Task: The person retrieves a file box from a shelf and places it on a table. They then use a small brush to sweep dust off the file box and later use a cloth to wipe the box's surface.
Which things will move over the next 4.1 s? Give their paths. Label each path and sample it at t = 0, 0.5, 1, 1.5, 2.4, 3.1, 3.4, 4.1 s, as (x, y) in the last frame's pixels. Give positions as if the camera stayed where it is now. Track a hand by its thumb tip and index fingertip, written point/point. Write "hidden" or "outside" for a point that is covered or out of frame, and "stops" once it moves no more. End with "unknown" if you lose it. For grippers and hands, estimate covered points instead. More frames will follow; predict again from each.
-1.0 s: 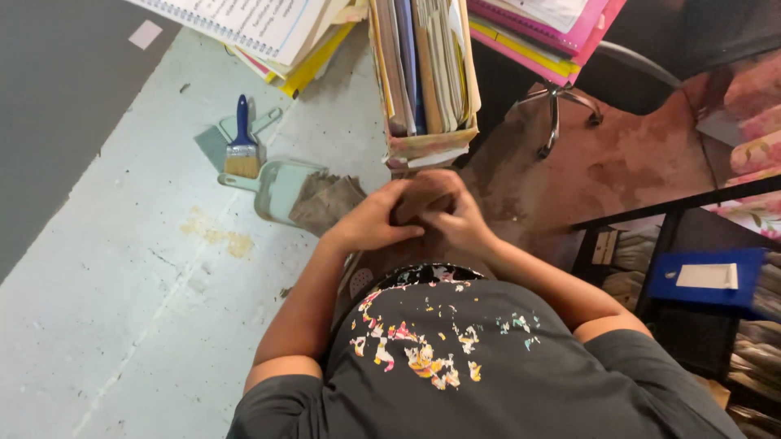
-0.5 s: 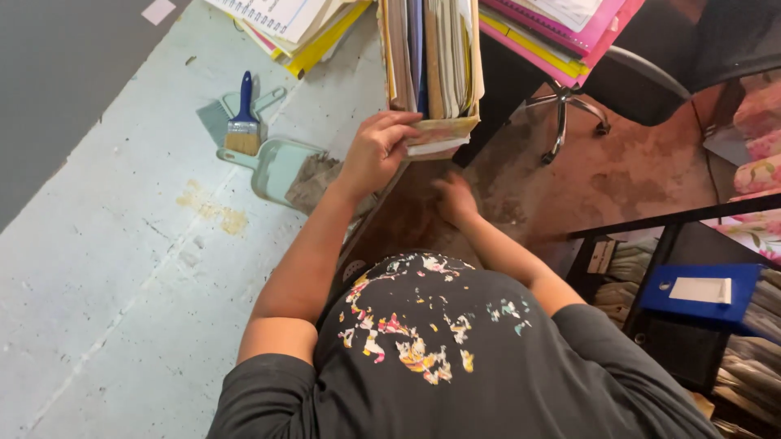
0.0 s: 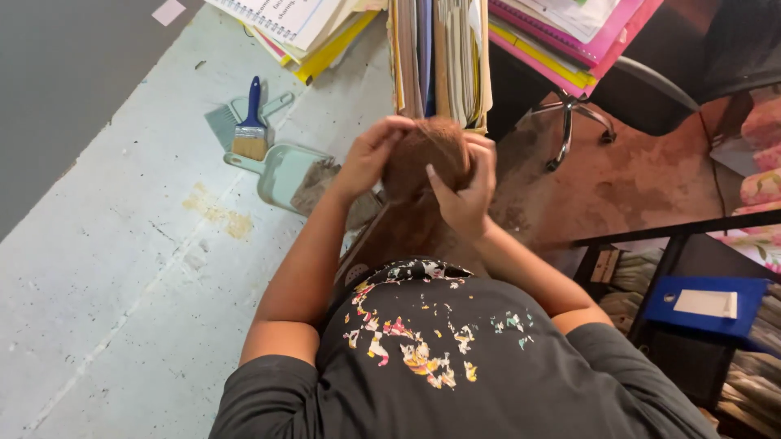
brown cloth: (427, 156) (450, 180) (422, 161) (336, 177) (285, 184) (272, 172) stops
blue-handled paintbrush: (251, 123) (251, 123) (251, 123) (251, 123) (247, 112) (299, 78) (399, 65) (461, 30)
left hand: (402, 132)/(420, 126) (409, 144)/(421, 119) (403, 147)/(416, 122) (338, 183)/(338, 149) (272, 139)/(233, 127) (280, 113)/(310, 86) (359, 117)/(376, 105) (430, 133)/(415, 125)
right hand: (427, 168)/(456, 152) (471, 171)/(475, 169) (425, 166)/(439, 141) (347, 187)/(353, 151) (303, 178)/(298, 149) (339, 84)/(337, 50) (408, 37)/(405, 29) (496, 27)/(497, 36)

